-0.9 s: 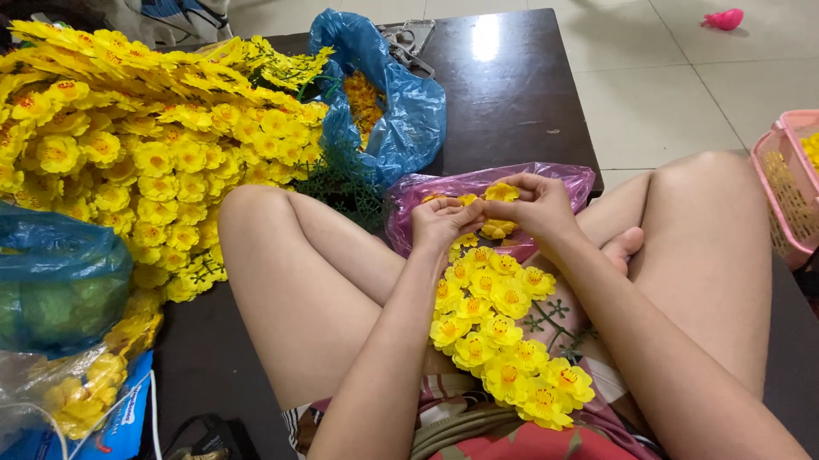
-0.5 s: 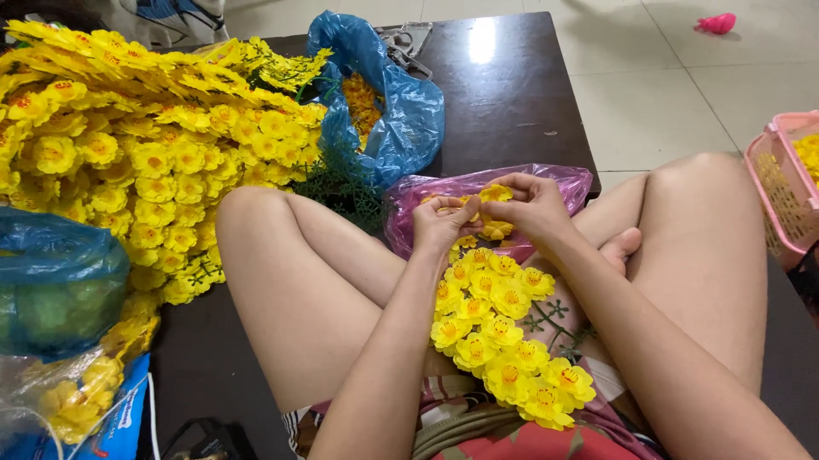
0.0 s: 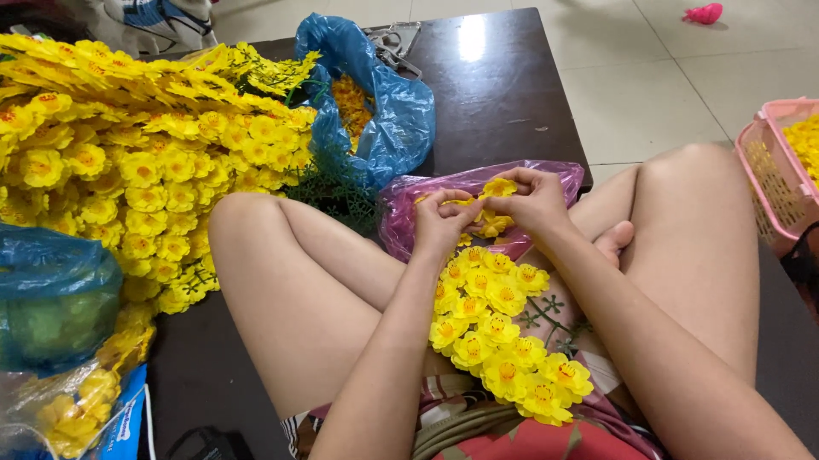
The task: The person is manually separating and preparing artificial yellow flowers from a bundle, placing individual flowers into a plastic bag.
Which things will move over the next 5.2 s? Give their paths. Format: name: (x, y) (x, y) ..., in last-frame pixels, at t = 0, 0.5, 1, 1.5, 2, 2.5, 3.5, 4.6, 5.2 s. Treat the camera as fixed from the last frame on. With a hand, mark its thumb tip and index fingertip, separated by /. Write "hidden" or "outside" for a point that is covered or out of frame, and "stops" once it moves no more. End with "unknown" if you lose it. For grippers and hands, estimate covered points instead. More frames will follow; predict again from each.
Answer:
yellow artificial flower head: (496, 190) (520, 182) (498, 188) (498, 190) (498, 192) (505, 196) (481, 201) stops
left hand: (480, 197)/(465, 192) (469, 209)/(453, 202) (472, 189)/(470, 193) (477, 190)/(469, 190) (474, 186)/(470, 192) (484, 195)/(481, 199) (467, 192)/(468, 195) (468, 193)/(471, 195) (460, 197)/(464, 195)
right hand: (483, 201)/(493, 178) (507, 185)/(529, 162) (483, 195)/(503, 170) (486, 193)/(501, 176) (487, 195)/(504, 178) (491, 201)/(508, 182) (479, 205)/(486, 193) (478, 210)/(487, 200) (472, 207)/(482, 197)

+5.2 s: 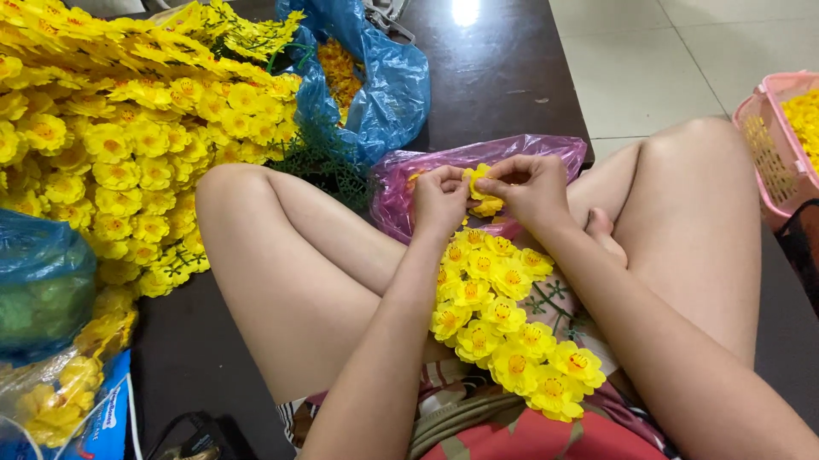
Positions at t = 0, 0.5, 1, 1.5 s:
yellow artificial flower head: (477, 180) (481, 172) (483, 169) (546, 152)
left hand: (462, 174)/(466, 172) (470, 167)/(468, 160) (468, 176)/(464, 162) (520, 219)/(497, 238)
right hand: (475, 185)/(486, 174) (471, 172)/(488, 149) (473, 173)/(489, 155) (539, 149)/(547, 144)

